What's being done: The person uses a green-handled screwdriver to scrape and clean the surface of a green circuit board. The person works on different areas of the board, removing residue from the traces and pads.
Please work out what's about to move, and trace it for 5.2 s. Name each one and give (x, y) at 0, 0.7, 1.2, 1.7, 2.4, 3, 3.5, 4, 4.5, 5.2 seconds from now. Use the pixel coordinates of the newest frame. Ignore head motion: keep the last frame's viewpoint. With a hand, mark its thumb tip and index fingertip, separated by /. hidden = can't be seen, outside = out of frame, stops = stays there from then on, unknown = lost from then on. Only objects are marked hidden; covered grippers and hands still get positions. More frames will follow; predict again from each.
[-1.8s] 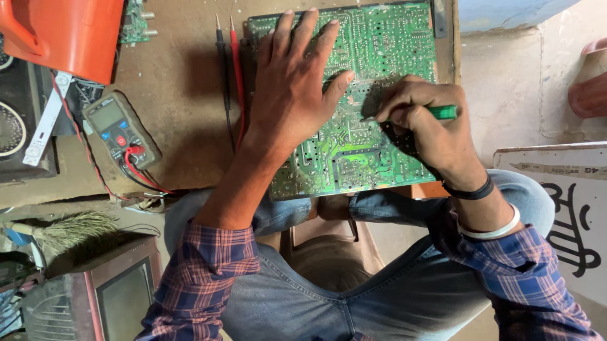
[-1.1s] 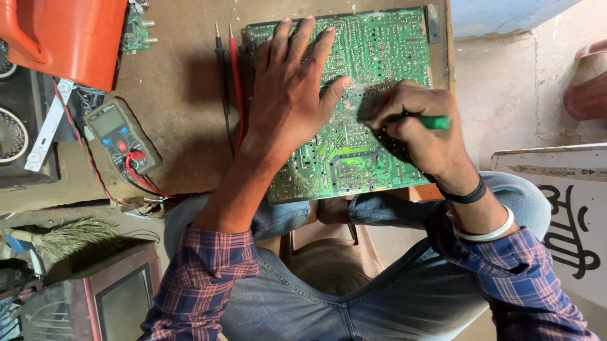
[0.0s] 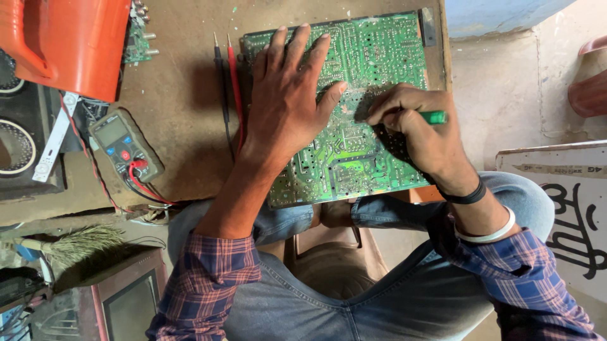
green-handled screwdriver: (408, 119) (410, 122) (405, 122) (420, 115) (411, 123) (415, 121) (406, 129) (399, 126) (405, 147) (407, 128)
left hand: (341, 85)/(319, 36) (344, 91)/(328, 43) (342, 90)/(321, 42) (343, 81)/(323, 29) (341, 84)/(320, 34) (346, 79)/(326, 34) outside outside outside/(423, 340) (416, 314)/(396, 293)
right hand: (401, 118)/(379, 121) (393, 126)/(381, 132) (386, 123)/(376, 131) (407, 114)/(390, 127) (402, 123)/(384, 129) (404, 120)/(394, 133) (392, 129)/(379, 140) (389, 127)/(373, 135) (393, 142)/(382, 156) (392, 126)/(381, 138)

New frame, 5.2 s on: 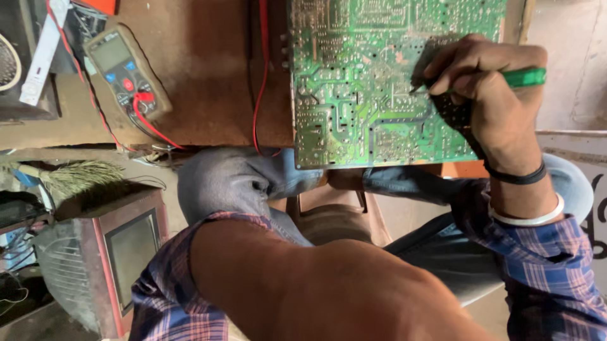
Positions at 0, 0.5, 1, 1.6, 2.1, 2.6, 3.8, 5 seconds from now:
green-handled screwdriver: (487, 82) (481, 83) (449, 109) (437, 110) (449, 104) (466, 108) (456, 110) (464, 112)
large green circuit board: (394, 63) (394, 63) (394, 63) (394, 63) (388, 56) (389, 44) (391, 49) (391, 49)
left hand: (500, 317)/(473, 285) (422, 13)/(395, 14) (396, 16)/(376, 9) (392, 17)/(370, 11) outside outside outside outside
right hand: (467, 78)/(447, 93) (464, 85)/(436, 89) (429, 112)/(414, 110) (416, 123)/(403, 112) (419, 112)/(410, 108) (437, 117)/(424, 110) (431, 120)/(419, 111) (435, 127)/(422, 116)

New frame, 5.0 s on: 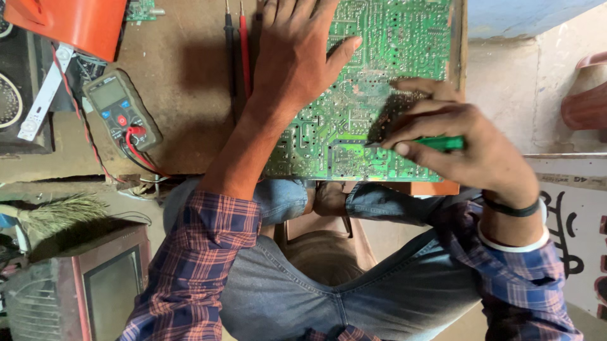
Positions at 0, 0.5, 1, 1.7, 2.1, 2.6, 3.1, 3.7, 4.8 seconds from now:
green-handled screwdriver: (420, 143) (421, 145) (419, 143) (399, 148) (391, 149) (398, 151) (400, 149) (396, 151) (404, 146)
left hand: (358, 40)/outside (357, 40)/outside (358, 39)/outside (361, 37)/outside (363, 36)/outside (365, 40)/outside (365, 39)/outside (365, 41)/outside (370, 36)/outside
right hand: (396, 155)/(385, 145) (398, 158)/(386, 148) (389, 159)/(381, 152) (377, 160)/(366, 148) (372, 156)/(362, 144) (374, 156)/(364, 145) (376, 153)/(367, 145) (373, 157)/(365, 148) (383, 156)/(372, 148)

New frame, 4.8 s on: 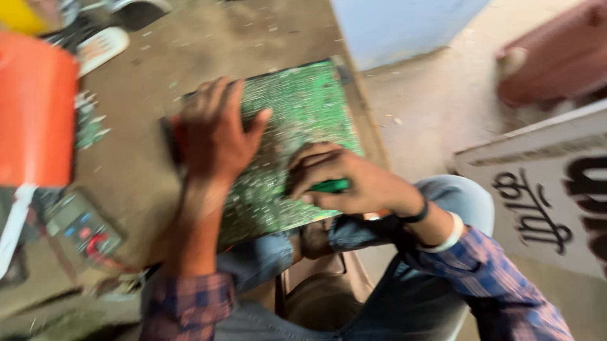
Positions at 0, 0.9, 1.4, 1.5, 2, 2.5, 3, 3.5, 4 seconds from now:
green-handled screwdriver: (321, 189) (313, 186) (312, 183) (310, 181) (311, 181) (314, 198) (312, 188) (330, 179) (328, 180)
left hand: (269, 110)/(237, 82) (266, 104)/(233, 74) (265, 102)/(229, 71) (265, 103)/(230, 71) (266, 104)/(231, 67) (264, 103)/(224, 72) (262, 101)/(225, 73) (261, 105)/(227, 79) unknown
right hand: (306, 203)/(296, 200) (299, 199)/(290, 196) (297, 196)/(289, 193) (297, 195)/(288, 192) (298, 196)/(289, 190) (303, 208)/(287, 198) (302, 200)/(289, 195) (317, 196)/(304, 188) (324, 197)/(313, 187)

